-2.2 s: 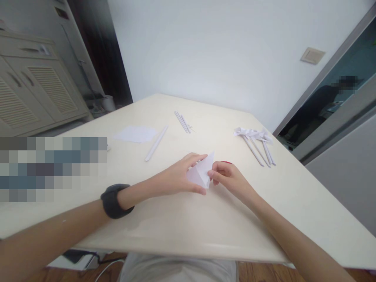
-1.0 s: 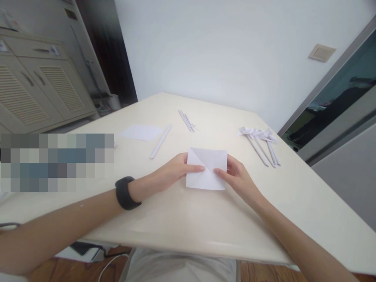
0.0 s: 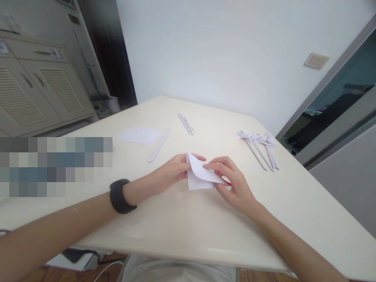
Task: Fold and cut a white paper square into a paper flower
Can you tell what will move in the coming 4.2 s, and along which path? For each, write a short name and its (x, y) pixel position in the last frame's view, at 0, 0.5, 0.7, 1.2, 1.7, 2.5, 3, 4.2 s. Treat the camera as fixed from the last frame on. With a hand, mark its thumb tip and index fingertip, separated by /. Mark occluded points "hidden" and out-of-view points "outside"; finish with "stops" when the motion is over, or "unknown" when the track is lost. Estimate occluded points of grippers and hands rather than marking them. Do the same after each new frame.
left hand: (203, 165)/(208, 160) (202, 164)/(212, 157) (203, 180)/(212, 157) (207, 184)/(215, 168) (203, 185)/(213, 174) (204, 174)/(207, 174) (205, 174)/(198, 177) (205, 173)/(211, 166)
right hand: (220, 182)/(205, 168) (224, 184)/(206, 165) (225, 186)/(206, 166) (211, 178)/(211, 172) (214, 172)/(216, 176) (211, 175)/(210, 177) (214, 173)/(217, 176) (215, 171)/(217, 174)

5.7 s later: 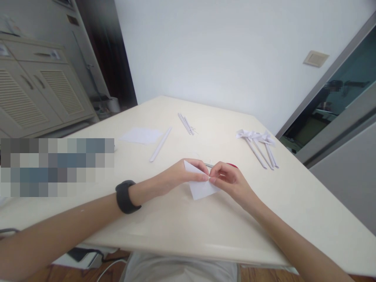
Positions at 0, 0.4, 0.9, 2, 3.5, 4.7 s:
creased white paper square: (200, 183) (209, 172) (213, 173) (210, 176) (208, 173) (215, 167)
left hand: (211, 177)/(207, 177) (207, 167)/(213, 160) (207, 165)/(216, 158) (203, 158)/(214, 163) (205, 174)/(208, 160) (206, 175)/(214, 165)
right hand: (212, 179)/(213, 180) (220, 167)/(221, 171) (219, 167)/(217, 173) (219, 171)/(221, 178) (215, 172)/(210, 163) (224, 164)/(219, 163)

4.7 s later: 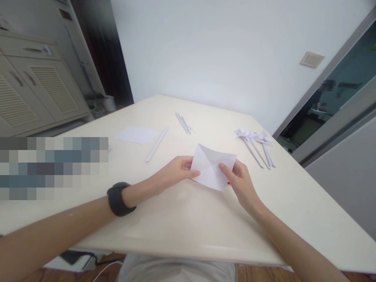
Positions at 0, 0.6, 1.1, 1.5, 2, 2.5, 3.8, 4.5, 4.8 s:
creased white paper square: (212, 167) (203, 167) (203, 166) (207, 171) (209, 169) (205, 172) (197, 178) (194, 170) (196, 175)
left hand: (203, 175)/(211, 165) (203, 169)/(213, 164) (204, 176)/(215, 162) (204, 182)/(214, 169) (205, 178)/(212, 170) (205, 176)/(209, 171) (212, 174)/(206, 176) (207, 168)/(202, 169) (211, 174)/(207, 175)
right hand: (222, 164)/(216, 163) (221, 173)/(207, 161) (213, 175)/(204, 163) (215, 168)/(213, 168) (217, 165)/(219, 171) (214, 169)/(215, 173) (209, 177)/(209, 178) stops

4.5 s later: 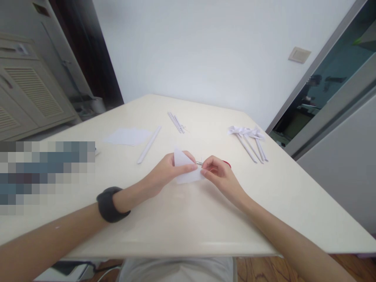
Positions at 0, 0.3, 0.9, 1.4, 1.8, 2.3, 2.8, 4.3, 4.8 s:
creased white paper square: (186, 169) (188, 174) (184, 169) (183, 164) (187, 174) (196, 169) (195, 171) (201, 172) (188, 149)
left hand: (199, 166)/(194, 167) (203, 172)/(199, 173) (195, 167)/(191, 169) (190, 157)/(186, 160) (195, 161)/(197, 166) (195, 171)/(203, 157) (194, 168)/(201, 160) (195, 171)/(198, 170) (180, 148)/(175, 156)
right hand: (203, 171)/(204, 172) (202, 173)/(203, 174) (204, 174)/(204, 174) (211, 165)/(210, 167) (201, 174)/(202, 176) (209, 164)/(211, 174) (209, 165)/(206, 176) (210, 166)/(211, 173) (218, 165)/(217, 165)

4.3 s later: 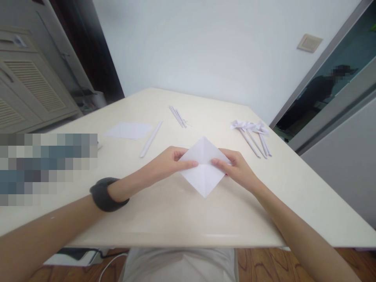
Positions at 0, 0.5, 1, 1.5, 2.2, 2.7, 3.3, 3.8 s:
creased white paper square: (204, 165) (191, 142) (191, 135) (190, 124) (175, 106) (179, 114) (187, 123) (187, 125)
red-handled scissors: hidden (216, 162) (217, 162) (220, 158) (225, 150) (208, 169) (206, 170) (205, 170)
left hand: (198, 164)/(201, 163) (183, 141)/(178, 149) (177, 138)/(172, 146) (178, 133)/(174, 139) (162, 119)/(154, 133) (161, 125)/(153, 141) (168, 131)/(159, 146) (169, 132)/(160, 147)
right hand: (213, 160)/(214, 166) (221, 159)/(220, 159) (222, 163)/(225, 164) (225, 164)/(224, 159) (226, 152)/(219, 165) (213, 171)/(197, 189) stops

